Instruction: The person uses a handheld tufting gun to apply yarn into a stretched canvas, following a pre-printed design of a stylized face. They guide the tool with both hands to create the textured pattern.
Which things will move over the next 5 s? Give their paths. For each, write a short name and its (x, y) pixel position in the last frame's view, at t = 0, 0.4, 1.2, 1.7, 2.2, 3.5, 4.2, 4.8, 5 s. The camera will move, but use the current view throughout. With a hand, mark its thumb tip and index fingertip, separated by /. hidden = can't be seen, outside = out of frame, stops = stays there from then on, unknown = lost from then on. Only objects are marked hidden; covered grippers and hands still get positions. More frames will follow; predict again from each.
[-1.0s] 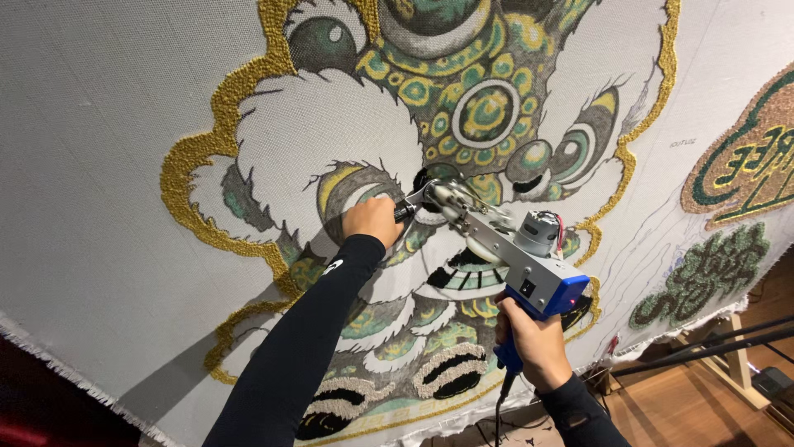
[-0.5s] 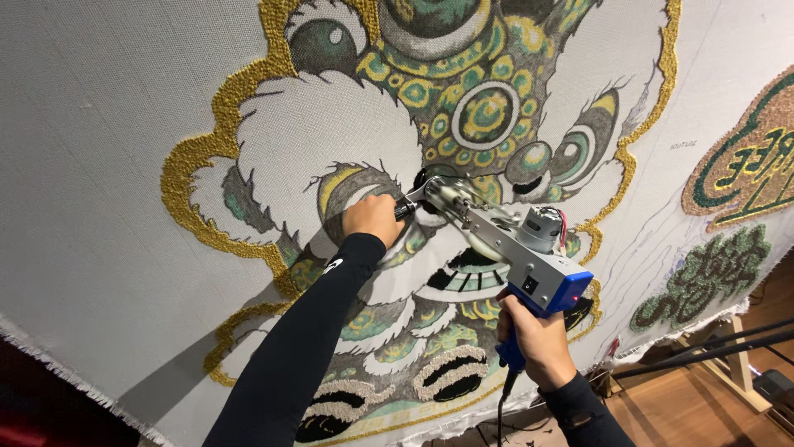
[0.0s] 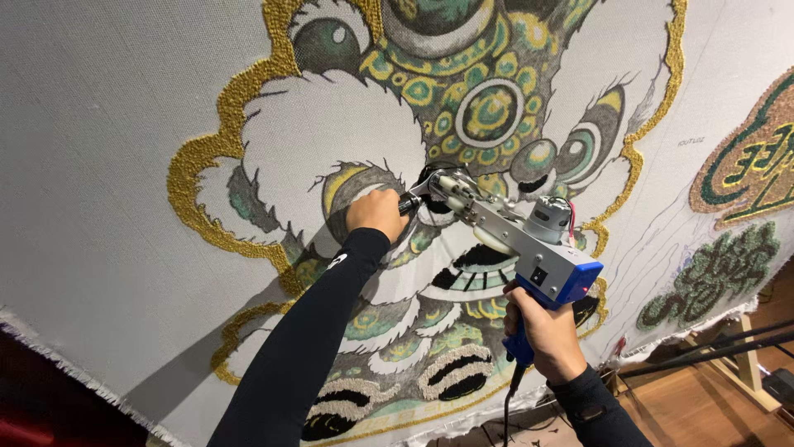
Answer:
blue and silver tufting gun: (526, 250) (530, 245) (536, 245) (576, 240) (624, 260) (629, 273) (614, 268) (629, 278) (638, 283)
left hand: (407, 219)/(394, 210) (408, 213)/(396, 205) (412, 215)/(398, 209) (466, 246)/(455, 242) (521, 258)/(517, 242) (437, 175)/(418, 182) (432, 175)/(419, 181) (516, 273)/(499, 258) (528, 278)/(518, 260)
right hand: (513, 291)/(510, 293) (519, 287)/(514, 289) (523, 287)/(520, 289) (580, 294)/(579, 303) (638, 319)/(643, 340) (639, 332)/(614, 318) (623, 325)/(597, 312) (643, 336)/(637, 343) (658, 344)/(652, 353)

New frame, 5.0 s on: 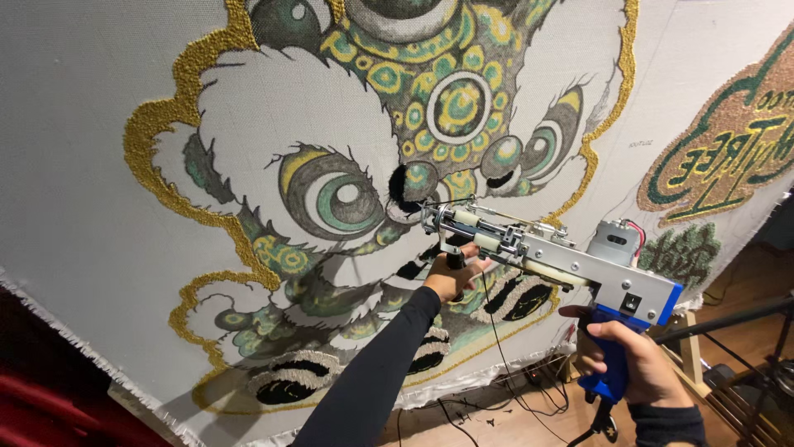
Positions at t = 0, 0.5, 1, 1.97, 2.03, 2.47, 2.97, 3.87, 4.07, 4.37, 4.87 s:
blue and silver tufting gun: (583, 269) (585, 282) (583, 285) (515, 256) (489, 247) (455, 256) (438, 273) (514, 267) (537, 273) (554, 275) (541, 269)
black yarn strand: (496, 335) (496, 335) (496, 335) (510, 359) (558, 402) (499, 362) (552, 280) (425, 341) stops
left hand: (483, 263)/(477, 246) (486, 283)/(483, 287) (483, 288)/(479, 290) (423, 271)/(432, 274) (407, 267)/(415, 270) (388, 275)/(396, 273) (368, 291)/(367, 297) (421, 273)/(425, 276) (443, 269)/(446, 270) (453, 268)/(451, 265) (446, 261)/(440, 271)
right hand: (595, 326)/(589, 335) (605, 343)/(587, 345) (603, 345)/(577, 337) (544, 423)/(555, 419) outside/(603, 444) (663, 336)/(657, 324) (586, 142)/(571, 150) (539, 300)/(511, 315) (541, 316)/(530, 319) (553, 320)/(557, 326) (541, 313)/(543, 314)

